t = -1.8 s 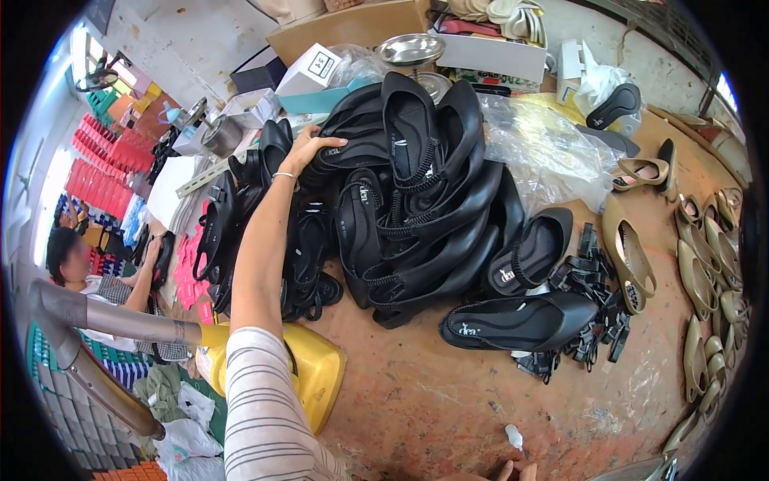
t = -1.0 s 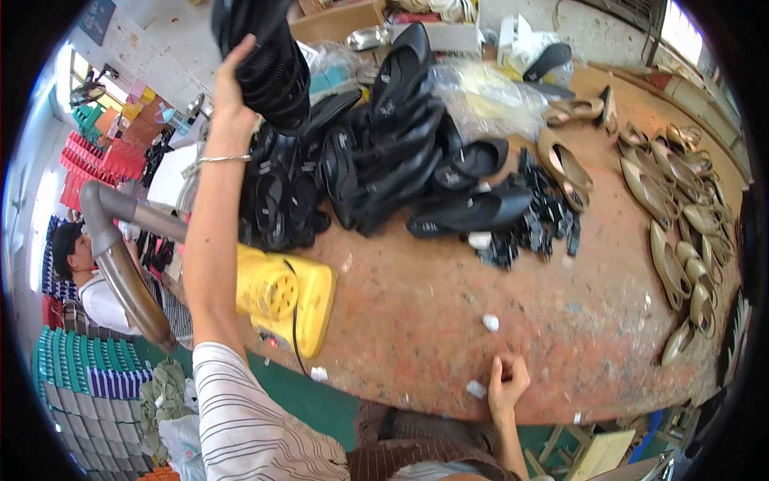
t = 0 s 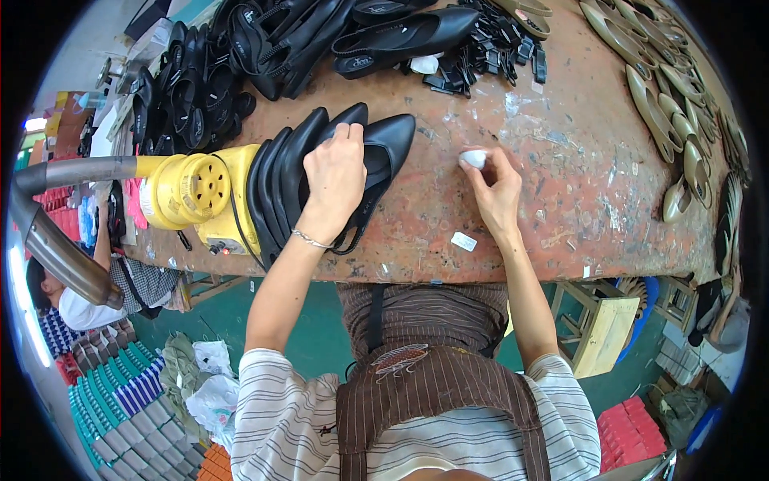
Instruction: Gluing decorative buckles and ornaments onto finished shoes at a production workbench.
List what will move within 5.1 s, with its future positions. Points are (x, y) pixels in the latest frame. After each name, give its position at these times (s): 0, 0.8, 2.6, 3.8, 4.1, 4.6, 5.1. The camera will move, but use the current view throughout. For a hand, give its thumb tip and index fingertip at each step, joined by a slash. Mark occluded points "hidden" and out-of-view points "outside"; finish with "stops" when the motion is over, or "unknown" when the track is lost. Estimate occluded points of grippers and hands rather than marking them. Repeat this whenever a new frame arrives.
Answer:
black pointed slingback shoe: (380, 162) (410, 227) (410, 220) (414, 218) (414, 220) (407, 226) (401, 226)
small white glue bottle: (473, 159) (463, 224) hidden (474, 173) stops
black bow with rhinestone buckle: hidden hidden hidden (503, 95) (498, 200) (423, 213) (421, 215)
left hand: (353, 148)/(357, 129) (421, 249)/(416, 230) (426, 228)/(424, 232) (422, 231)/(415, 237) (424, 232)/(421, 229) (424, 233)/(424, 225) (419, 217)/(424, 217)
right hand: (469, 166)/(475, 155) (464, 233)/(468, 215) unknown

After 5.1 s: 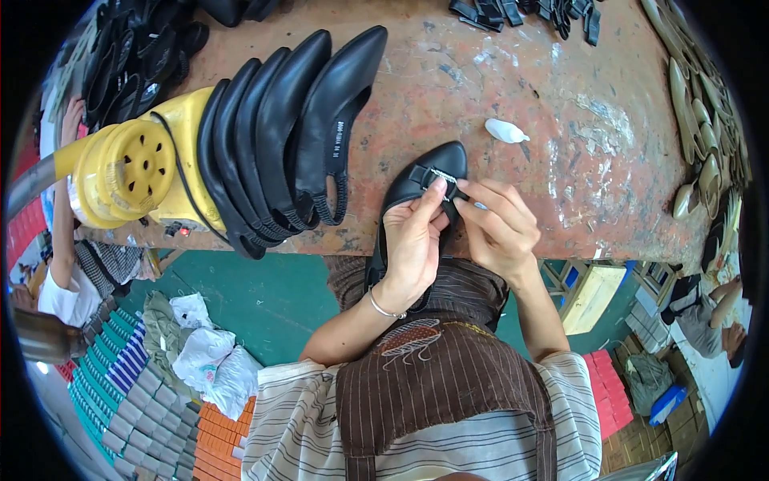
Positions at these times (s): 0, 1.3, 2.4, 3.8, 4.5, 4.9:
black pointed slingback shoe: (332, 118) (332, 118) (411, 166) stops
small white glue bottle: (505, 131) (505, 131) (460, 165) (496, 152) (489, 119) (489, 119)
black bow with rhinestone buckle: hidden hidden hidden hidden (490, 15) (559, 139)
left hand: (435, 184)/(441, 185) (150, 69)/(184, 28) (434, 180)/(429, 163) (432, 178)/(428, 163) (424, 181)/(414, 188) (420, 180)/(420, 176)
right hand: (470, 209)/(466, 201) (500, 181)/(527, 165) (467, 176)/(469, 154) (495, 165)/(500, 148) (498, 34)/(500, 12) (568, 155)/(560, 145)

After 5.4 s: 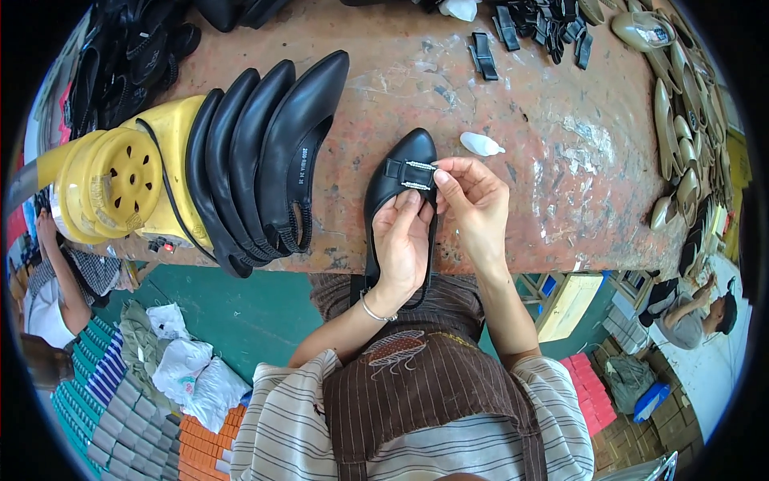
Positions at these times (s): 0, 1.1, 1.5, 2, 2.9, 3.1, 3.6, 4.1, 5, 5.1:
black pointed slingback shoe: (398, 190) (35, 188) hidden hidden hidden hidden hidden hidden hidden hidden
black pointed slingback shoe: (292, 148) (292, 148) (328, 140) (413, 234) (389, 191) stops
small white glue bottle: (481, 144) (481, 144) (481, 144) (481, 144) (437, 196) (435, 193) (431, 191) (429, 192) (437, 192) (444, 191)
right hand: (438, 174)/(435, 168) (315, 201)/(320, 200) (285, 214)/(305, 187) (445, 227)/(463, 201) (436, 209)/(442, 187) (437, 206)/(443, 185) (436, 204)/(444, 186) (435, 206)/(443, 189) (443, 204)/(450, 192) (450, 202)/(458, 189)

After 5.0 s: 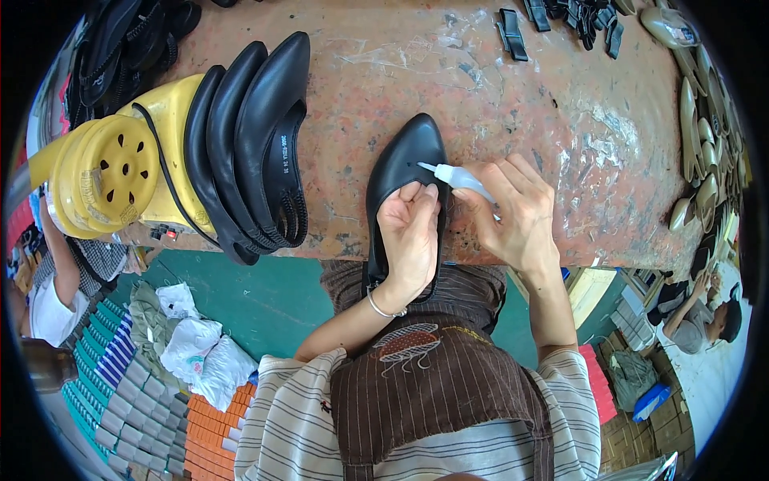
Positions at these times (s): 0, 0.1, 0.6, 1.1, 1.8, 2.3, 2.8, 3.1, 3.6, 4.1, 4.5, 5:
black pointed slingback shoe: (406, 177) (404, 176) (408, 179) (407, 178) (396, 189) (393, 188) (317, 318) hidden hidden hidden hidden hidden
black pointed slingback shoe: (272, 133) (272, 133) (272, 133) (272, 133) (272, 133) (272, 133) (272, 133) (281, 116) (408, 198) (403, 185) (402, 178) (401, 178)
small white glue bottle: (463, 179) (470, 178) (485, 134) (489, 132) (489, 132) (489, 132) (489, 132) (489, 132) (489, 132) (490, 132) (465, 183) hidden
black bow with rhinestone buckle: (512, 34) (512, 34) (512, 34) (546, 76) (415, 174) (412, 171) hidden hidden hidden hidden hidden hidden
left hand: (432, 186)/(429, 196) (431, 186)/(426, 196) (427, 191)/(418, 199) (420, 188)/(417, 193) (407, 197)/(419, 190) (413, 174)/(423, 172) (244, 309)/(227, 247) unknown
right hand: (466, 191)/(474, 178) (474, 189)/(483, 175) (494, 143)/(496, 117) (559, 90)/(559, 80) (439, 171)/(436, 166) (433, 174)/(443, 169) (414, 196)/(409, 191) (265, 164)/(276, 151) (372, 252)/(389, 219) (479, 142)/(498, 124) (462, 191)/(470, 170) unknown

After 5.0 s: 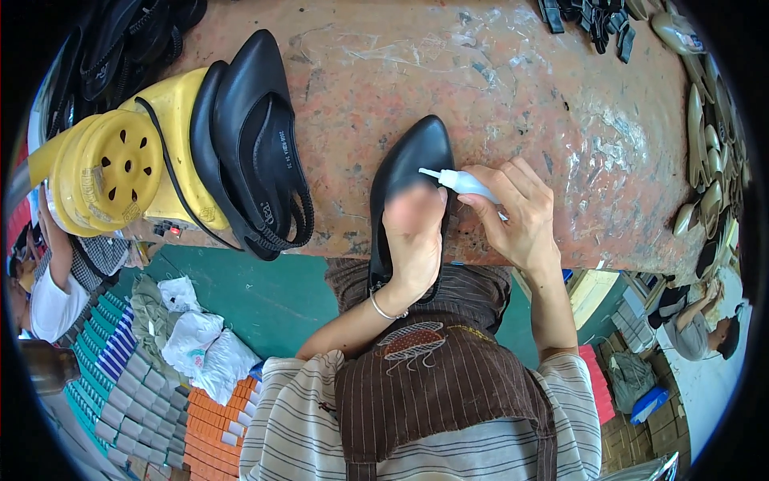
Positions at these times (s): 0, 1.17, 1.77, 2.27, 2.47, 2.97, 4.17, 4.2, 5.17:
black pointed slingback shoe: (412, 178) (410, 178) (408, 178) (411, 181) (410, 183) (411, 178) (403, 187) (403, 190) (419, 221)
small white glue bottle: hidden hidden (474, 183) (491, 109) stops
black bow with rhinestone buckle: (552, 14) (552, 14) (552, 14) (552, 14) (552, 14) (557, 139) (428, 173) (430, 177) (456, 235)
left hand: (443, 193)/(435, 185) (443, 195)/(435, 178) (443, 193)/(434, 175) (435, 197)/(420, 209) (431, 198)/(417, 208) (419, 187)/(424, 190) (426, 174)/(439, 177) (429, 176)/(441, 179) (389, 229)/(443, 217)

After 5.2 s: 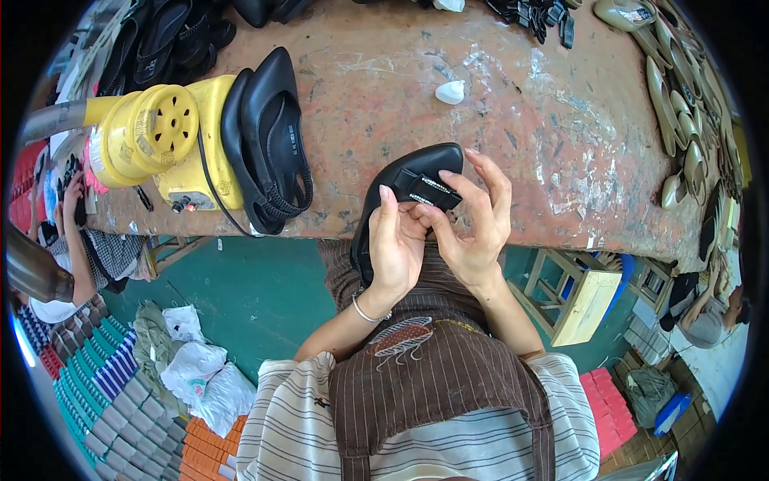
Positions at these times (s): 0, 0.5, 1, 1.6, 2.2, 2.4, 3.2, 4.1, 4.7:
black pointed slingback shoe: (399, 190) (395, 186) (110, 34) (134, 44) stops
black pointed slingback shoe: (276, 132) (276, 132) (275, 130) (362, 154) (399, 146) (394, 140) (394, 133) (394, 133) (401, 129)
small white glue bottle: (451, 93) (451, 93) (451, 93) (451, 93) (475, 130) (467, 149) (436, 132) (434, 130) (464, 86)
right hand: (427, 206)/(444, 178) (438, 196)/(457, 175) (296, 176)/(307, 165) (423, 208)/(424, 186) (466, 139)/(471, 119) (459, 160)/(460, 138) (442, 147)/(447, 133) (446, 148)/(455, 140) (462, 103)/(461, 78)

